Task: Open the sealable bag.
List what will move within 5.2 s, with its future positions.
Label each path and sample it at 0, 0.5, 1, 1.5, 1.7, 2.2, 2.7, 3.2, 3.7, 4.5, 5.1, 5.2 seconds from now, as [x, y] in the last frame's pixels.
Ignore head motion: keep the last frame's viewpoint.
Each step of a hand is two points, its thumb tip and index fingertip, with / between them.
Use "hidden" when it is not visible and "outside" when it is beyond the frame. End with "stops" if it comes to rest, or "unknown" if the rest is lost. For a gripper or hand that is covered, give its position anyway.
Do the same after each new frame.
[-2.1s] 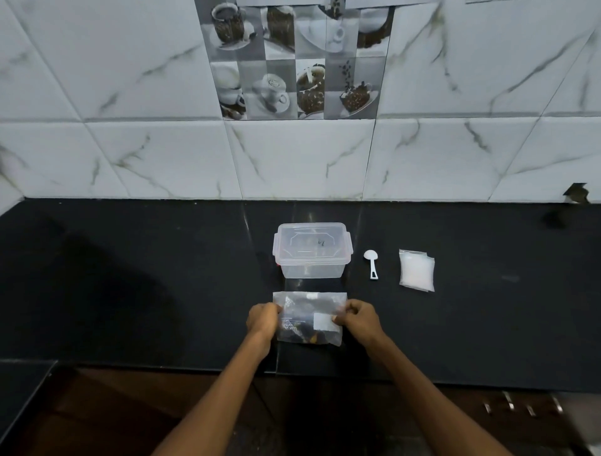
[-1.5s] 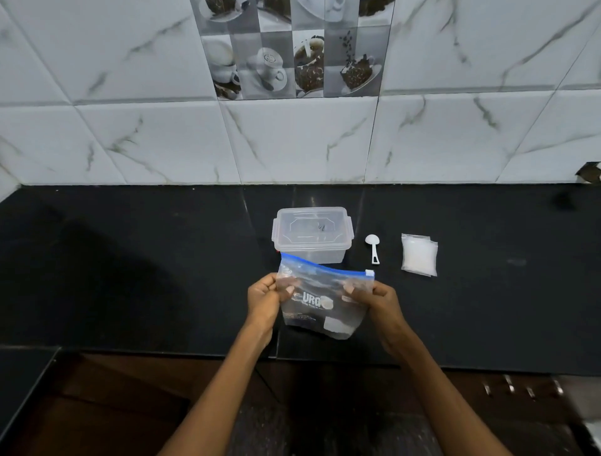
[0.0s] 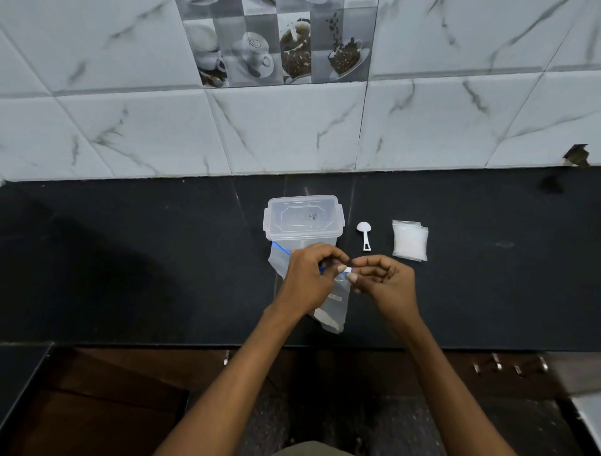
clear zip bag with blue seal: [324, 293] [330, 285] [345, 288] [346, 294] [346, 295] [336, 293] [336, 294] [345, 305] [344, 316] [339, 301] [336, 299] [334, 299]
left hand: [341, 267]/[345, 260] [337, 260]/[339, 256] [304, 245]/[311, 240] [318, 242]/[318, 236] [338, 254]/[318, 262] [310, 284]/[325, 274] [315, 284]/[316, 271] [339, 288]/[334, 294] [323, 287]/[331, 290] [308, 283]/[322, 282] [310, 303]/[320, 286] [309, 307]/[317, 288]
right hand: [350, 276]/[355, 265] [370, 265]/[394, 260] [373, 260]/[373, 255] [344, 269]/[346, 268] [343, 267]/[344, 274] [364, 276]/[359, 269] [361, 288]/[368, 281] [358, 285]/[347, 289] [342, 298]/[330, 302] [353, 299]/[366, 303] [357, 299]/[346, 294] [357, 297]/[348, 294]

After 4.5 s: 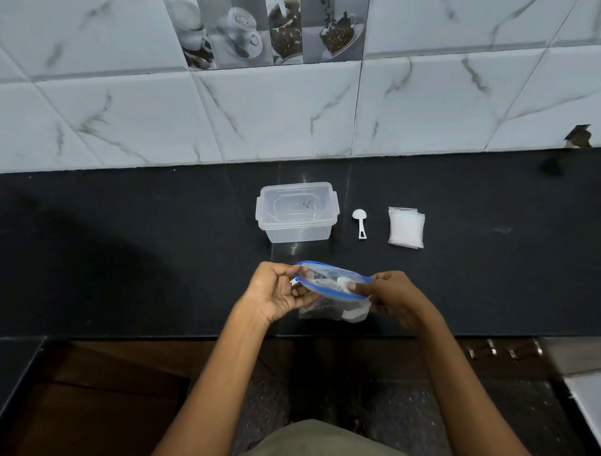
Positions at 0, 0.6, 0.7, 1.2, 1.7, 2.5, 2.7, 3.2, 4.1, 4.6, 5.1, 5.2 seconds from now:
clear zip bag with blue seal: [333, 291] [329, 290] [328, 290] [327, 298] [334, 308] [332, 296] [334, 298] [334, 300] [326, 296] [326, 304] [329, 292] [333, 287]
left hand: [301, 274]/[315, 273] [304, 294]/[313, 276] [302, 298]/[310, 279] [316, 299]/[316, 285] [302, 301]/[306, 294] [299, 296]/[307, 296] [302, 301]/[317, 298] [303, 291]/[314, 288] [316, 306]/[316, 289] [294, 296]/[300, 290] [305, 287]/[305, 276] [309, 285]/[305, 274]
right hand: [347, 289]/[360, 293] [351, 289]/[341, 284] [351, 287]/[342, 284] [341, 299]/[350, 287] [367, 300]/[373, 278] [354, 295]/[352, 287] [358, 296]/[348, 289] [362, 306]/[340, 300] [331, 297]/[343, 302] [347, 315]/[351, 314] [345, 295]/[354, 273] [354, 287]/[356, 275]

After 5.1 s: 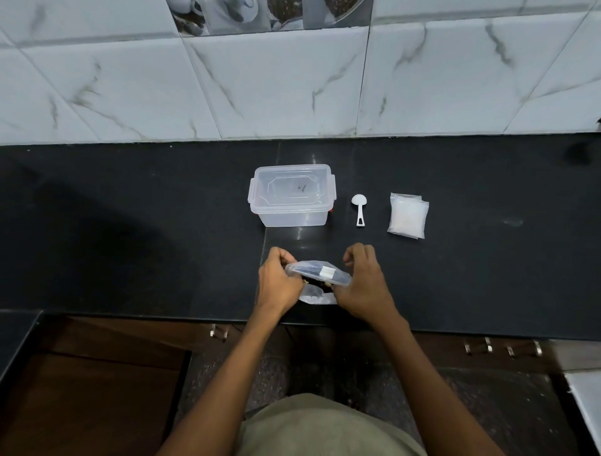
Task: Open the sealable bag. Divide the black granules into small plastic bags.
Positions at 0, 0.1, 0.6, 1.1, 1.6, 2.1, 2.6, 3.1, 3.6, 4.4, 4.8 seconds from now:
clear zip bag with blue seal: [317, 282] [323, 277] [338, 273] [332, 240] [305, 212] [309, 208] [324, 212] [332, 202] [318, 191] stops
small clear plastic bag: [408, 216] [408, 216] [408, 216] [408, 216] [408, 216] [408, 216] [404, 214] [390, 210] [336, 221] [320, 238] [312, 240]
left hand: [293, 276]/[294, 265] [298, 273]/[293, 262] [306, 280]/[317, 267] [308, 264]/[317, 234] [306, 246]/[308, 220] [303, 240]/[310, 228] [302, 245]/[306, 228] [305, 235]/[309, 215] [328, 220]/[324, 209] [320, 234]/[316, 218] [328, 257]/[327, 229]
right hand: [334, 287]/[344, 265] [344, 279]/[346, 266] [347, 288]/[328, 263] [338, 267]/[328, 239] [340, 239]/[326, 225] [372, 230]/[366, 218] [399, 239]/[398, 230] [391, 225]/[386, 219] [343, 241]/[339, 239] [333, 235]/[330, 234] [325, 246]/[310, 243]

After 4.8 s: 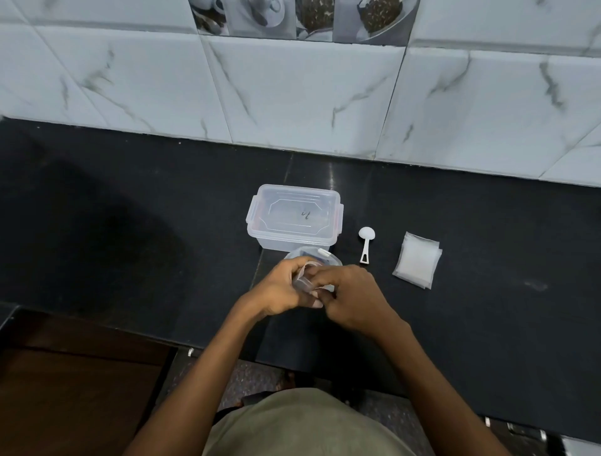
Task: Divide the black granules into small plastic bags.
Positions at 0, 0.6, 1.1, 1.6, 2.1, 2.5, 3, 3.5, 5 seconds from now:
clear zip bag with blue seal: [316, 259] [316, 259] [316, 259] [316, 259] [316, 259] [316, 259] [305, 264] [309, 265] [306, 276]
small white measuring spoon: [366, 243] [366, 243] [366, 243] [366, 243] [363, 242] [366, 243] [332, 262] [331, 271] [323, 277]
small clear plastic bag: [307, 281] [304, 281] [302, 280] [296, 267] [283, 264] [277, 265] [278, 265] [280, 268] [287, 277]
left hand: [321, 305]/[325, 271] [316, 301]/[322, 272] [316, 302]/[324, 276] [312, 284]/[313, 263] [300, 279]/[298, 261] [296, 277]/[288, 256] [304, 276]/[281, 263] [293, 280]/[281, 269] [297, 296]/[304, 282]
right hand: [319, 293]/[303, 287] [318, 280]/[296, 274] [310, 265]/[298, 262] [340, 243]/[333, 241] [362, 267]/[365, 263] [368, 267]/[367, 266] [344, 283]/[338, 270] [342, 282]/[340, 282] [334, 287]/[329, 288]

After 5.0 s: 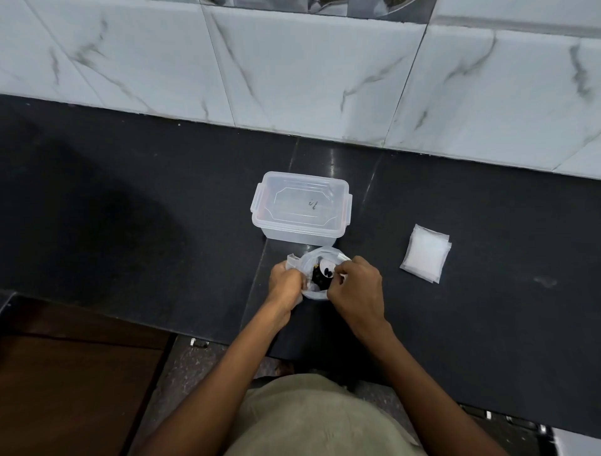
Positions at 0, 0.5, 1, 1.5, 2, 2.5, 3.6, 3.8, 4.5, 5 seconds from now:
small white measuring spoon: [330, 270] [329, 271] [329, 275] [331, 283] [328, 283] [317, 252] [301, 257] [324, 250] [330, 281] [328, 282]
small clear plastic bag: [293, 269] [290, 269] [292, 271] [286, 270] [281, 263] [287, 266] [296, 259] [293, 256] [296, 285] [297, 284]
left hand: [303, 289]/[310, 275] [302, 282]/[308, 270] [304, 282]/[314, 277] [299, 280]/[309, 268] [297, 276]/[287, 253] [302, 271]/[292, 256] [319, 259]/[302, 249] [311, 256]/[298, 249] [315, 289]/[300, 284] [309, 297]/[306, 279]
right hand: [341, 280]/[336, 281] [337, 283]/[334, 288] [334, 282]/[331, 278] [344, 281]/[345, 281] [343, 280]/[342, 281] [334, 250]/[336, 249] [329, 260]/[325, 265] [342, 252]/[344, 248] [343, 292]/[340, 295] [337, 290]/[334, 290]

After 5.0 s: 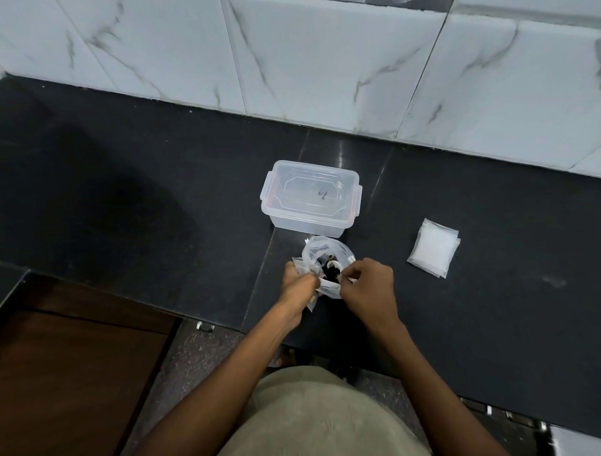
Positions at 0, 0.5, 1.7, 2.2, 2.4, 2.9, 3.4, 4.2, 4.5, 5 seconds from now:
small white measuring spoon: [336, 270] [339, 270] [314, 252] [316, 245] [326, 243] [337, 272] [334, 265] hidden hidden hidden
small clear plastic bag: [304, 273] [300, 272] [308, 258] [308, 252] [307, 251] [291, 250] [300, 248] [314, 243] [313, 244] [319, 247]
left hand: [315, 286]/[313, 268] [314, 284]/[309, 267] [326, 259]/[309, 246] [331, 254]/[311, 241] [326, 250]/[313, 240] [298, 245]/[306, 222] [303, 236]/[305, 231] [313, 218]/[315, 227] [307, 224]/[312, 220] [315, 226]/[314, 221]
right hand: [343, 280]/[340, 280] [348, 275]/[348, 273] [335, 261]/[331, 261] [340, 254]/[334, 260] [343, 249]/[344, 247] [345, 278]/[343, 277] [350, 281]/[347, 284] [322, 259]/[323, 251] [323, 262]/[334, 251] [329, 267]/[336, 246]

